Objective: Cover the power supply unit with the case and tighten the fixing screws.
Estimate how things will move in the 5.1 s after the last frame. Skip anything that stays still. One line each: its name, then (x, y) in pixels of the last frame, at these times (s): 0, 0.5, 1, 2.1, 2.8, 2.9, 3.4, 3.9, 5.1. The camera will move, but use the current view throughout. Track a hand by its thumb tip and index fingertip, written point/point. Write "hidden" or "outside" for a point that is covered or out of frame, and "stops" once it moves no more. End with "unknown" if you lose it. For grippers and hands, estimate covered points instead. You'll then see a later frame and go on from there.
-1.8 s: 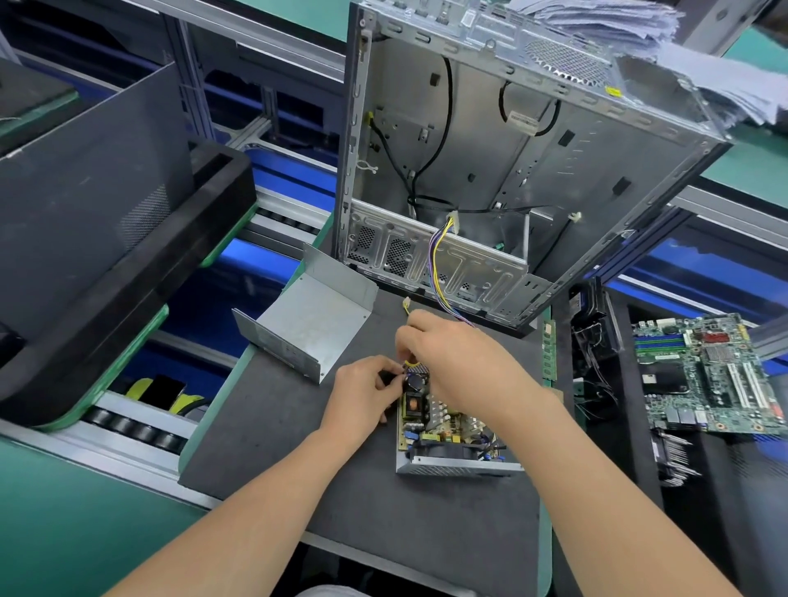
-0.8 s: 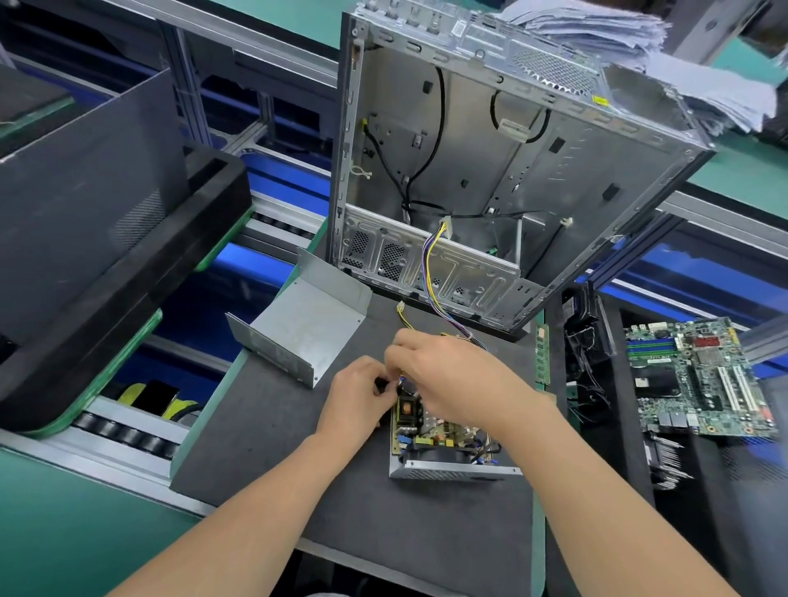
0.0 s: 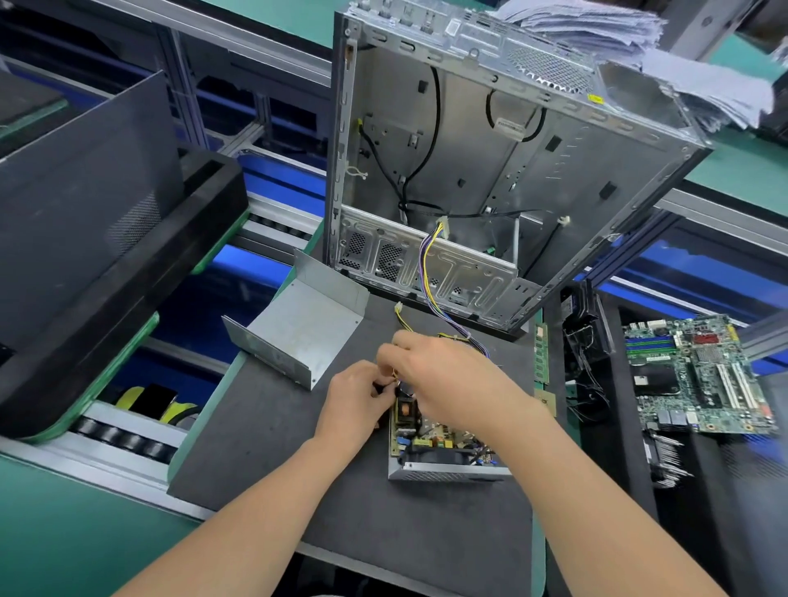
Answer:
yellow and black screwdriver: (398, 369) (398, 351) (409, 349) (367, 389) (391, 369) (394, 366) (411, 352) (418, 351) (409, 360)
left hand: (388, 384)/(385, 392) (388, 387)/(387, 393) (388, 389)/(392, 389) (375, 400)/(378, 393) (386, 387)/(381, 395) (387, 384)/(379, 395) (390, 390)/(394, 383) (383, 387)/(386, 371) (381, 385)/(387, 371)
right hand: (421, 379)/(391, 370) (383, 348)/(397, 347) (386, 346)/(412, 345) (406, 394)/(355, 384) (405, 383)/(384, 378) (423, 390)/(388, 384) (397, 353)/(407, 351) (409, 354)/(415, 351) (430, 366)/(412, 358)

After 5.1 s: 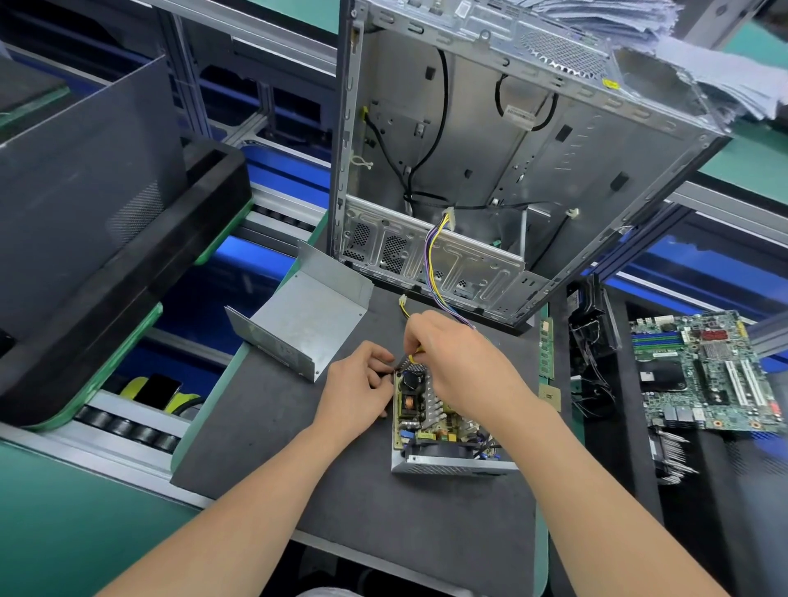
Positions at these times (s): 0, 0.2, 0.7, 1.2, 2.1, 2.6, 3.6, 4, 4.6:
open power supply unit: (449, 423) (449, 423) (449, 423) (449, 423) (449, 423) (449, 423) (449, 423) (455, 417) (472, 433)
yellow and black screwdriver: (414, 353) (413, 354) (413, 356) (414, 355) (409, 356) (407, 356) (434, 339) (511, 329) (505, 419)
left hand: (385, 378)/(391, 364) (385, 378)/(391, 364) (386, 377)/(392, 365) (385, 377)/(391, 364) (393, 380)/(400, 366) (393, 375)/(400, 371) (384, 380)/(400, 369) (392, 359)/(405, 350) (508, 380)/(527, 387)
right hand: (434, 359)/(416, 351) (435, 362)/(415, 352) (434, 364)/(413, 352) (433, 362)/(412, 352) (405, 348)/(415, 339) (427, 369)/(405, 352) (410, 330)/(423, 336) (534, 320)/(524, 332) (502, 436)/(520, 433)

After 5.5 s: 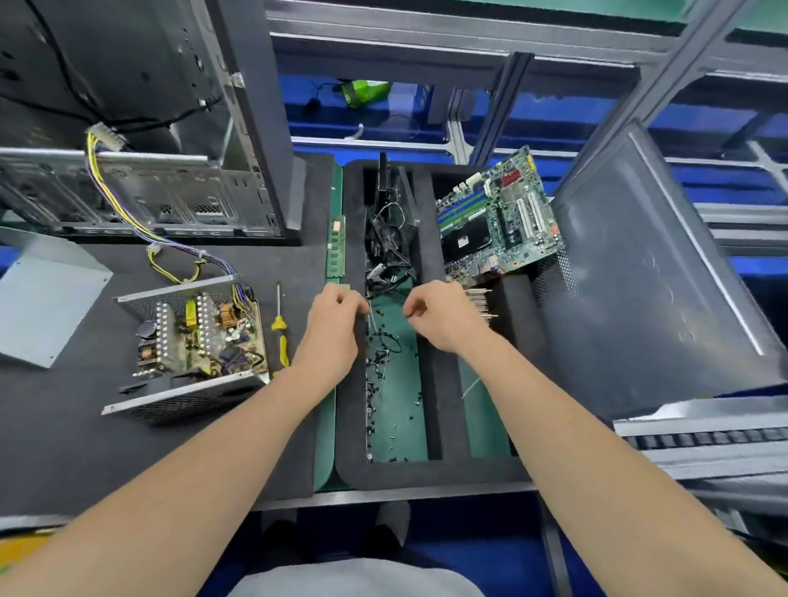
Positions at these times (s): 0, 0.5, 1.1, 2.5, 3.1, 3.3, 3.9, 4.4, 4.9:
yellow and black screwdriver: (281, 330) (281, 330) (281, 330) (169, 287) (165, 301) (162, 300) (162, 309) (160, 307) (157, 303)
small screw: hidden hidden (305, 247) (97, 289) (104, 303) (100, 305) (100, 321) (102, 323) (117, 331)
left hand: (336, 329)/(360, 313) (340, 326)/(352, 319) (300, 252)/(301, 243) (81, 302)/(93, 292) (99, 309)/(99, 303) (95, 309)/(94, 304) (97, 326)/(90, 320) (90, 328)/(94, 321) (112, 337)/(110, 330)
right hand: (417, 314)/(404, 316) (405, 337)/(393, 332) (301, 249)/(301, 264) (151, 291)/(141, 289) (144, 304)/(132, 298) (140, 306)/(128, 299) (136, 316)/(124, 304) (141, 309)/(132, 305) (125, 312)/(133, 300)

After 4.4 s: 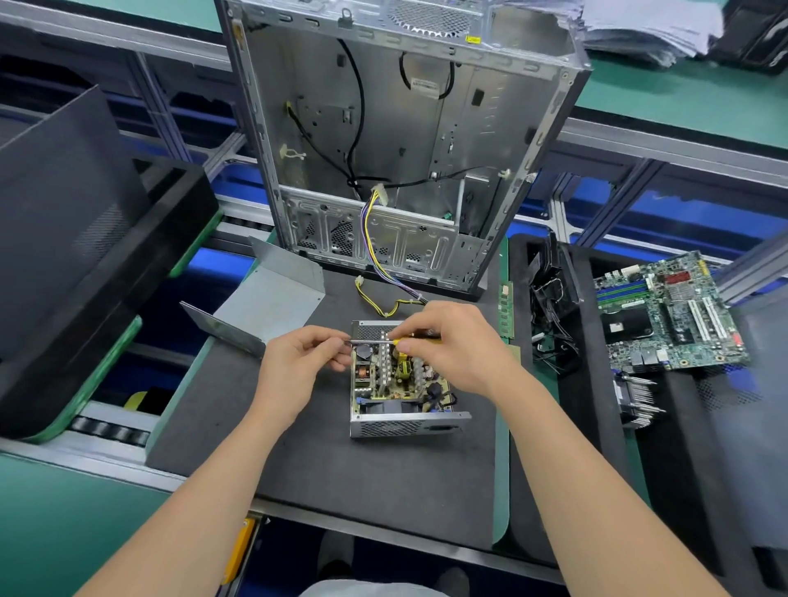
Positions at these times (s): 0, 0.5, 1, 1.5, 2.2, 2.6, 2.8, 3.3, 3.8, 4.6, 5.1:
open power supply unit: (403, 379) (403, 379) (403, 379) (407, 377) (417, 376) (419, 373) stops
yellow and black screwdriver: (400, 340) (403, 336) (413, 329) (437, 325) (409, 344) (410, 349) (407, 353) (397, 359) (400, 358) (391, 366) (386, 369)
left hand: (336, 343)/(349, 340) (344, 354)/(353, 349) (325, 336)/(340, 340) (366, 406)/(360, 366) (373, 388)/(392, 368) (372, 383)/(387, 364) (369, 377)/(387, 363) (368, 389)/(384, 366) (364, 385)/(384, 366) (372, 404)/(364, 375) (374, 404)/(365, 384)
right hand: (400, 340)/(391, 335) (392, 341)/(400, 332) (415, 319)/(417, 320) (443, 306)/(447, 308) (396, 346)/(394, 338) (390, 351)/(389, 346) (387, 357)/(387, 352) (382, 365)/(377, 359) (385, 365)/(379, 359) (377, 375)/(369, 371) (376, 386)/(363, 378)

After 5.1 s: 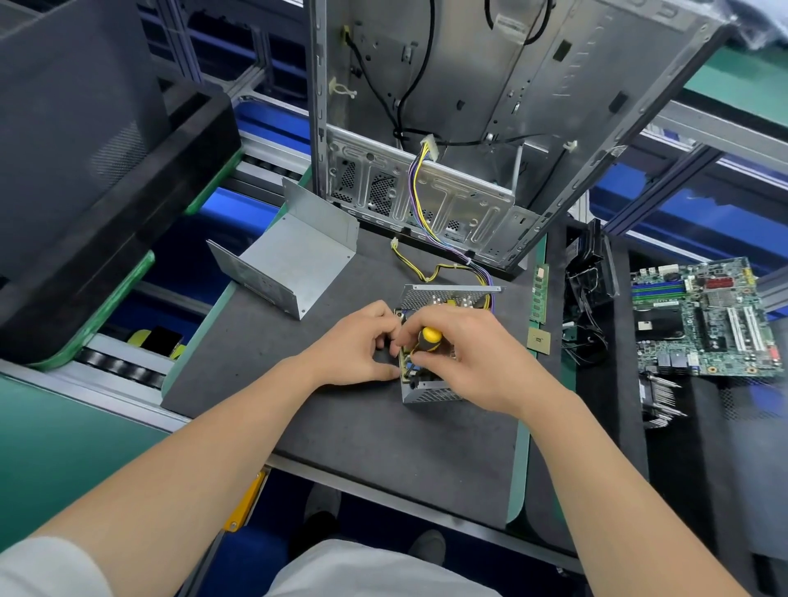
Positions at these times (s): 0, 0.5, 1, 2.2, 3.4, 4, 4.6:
left hand: (400, 374)/(394, 353) (395, 379)/(389, 360) (399, 377)/(380, 358) stops
right hand: (416, 357)/(404, 348) (431, 351)/(412, 348) (403, 333)/(430, 324) (401, 308)/(444, 334) (403, 342)/(416, 332) (418, 346)/(420, 341) (440, 364)/(419, 359)

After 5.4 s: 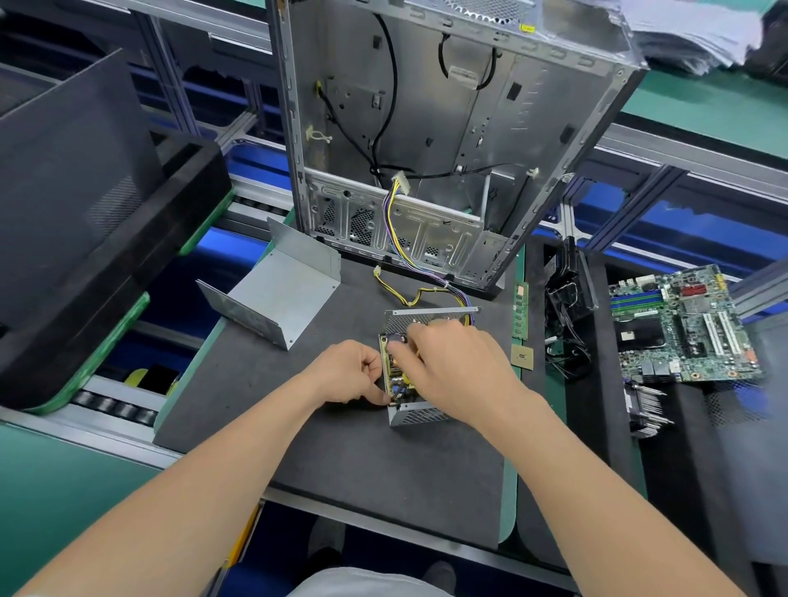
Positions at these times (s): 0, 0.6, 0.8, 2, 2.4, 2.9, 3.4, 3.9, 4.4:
open power supply unit: (433, 367) (434, 367) (434, 367) (435, 367) (435, 367) (436, 368) (442, 366) (425, 366) (416, 366)
yellow and black screwdriver: (402, 360) (403, 362) hidden hidden (393, 369) (397, 366) (479, 311) (509, 351) (486, 384)
left hand: (385, 403)/(364, 382) (385, 402)/(368, 382) (384, 403)/(367, 380) (389, 403)/(379, 385) (393, 404)/(389, 395) (382, 399)/(389, 393) (446, 415)/(452, 360) (395, 400)/(386, 379) (442, 342)/(430, 356)
right hand: (392, 344)/(423, 364) (386, 371)/(402, 363) (394, 346)/(432, 361) (394, 374)/(391, 369) (400, 377)/(385, 368) (401, 377)/(387, 362) (484, 313)/(510, 319) (510, 361)/(516, 352) (478, 385)/(492, 379)

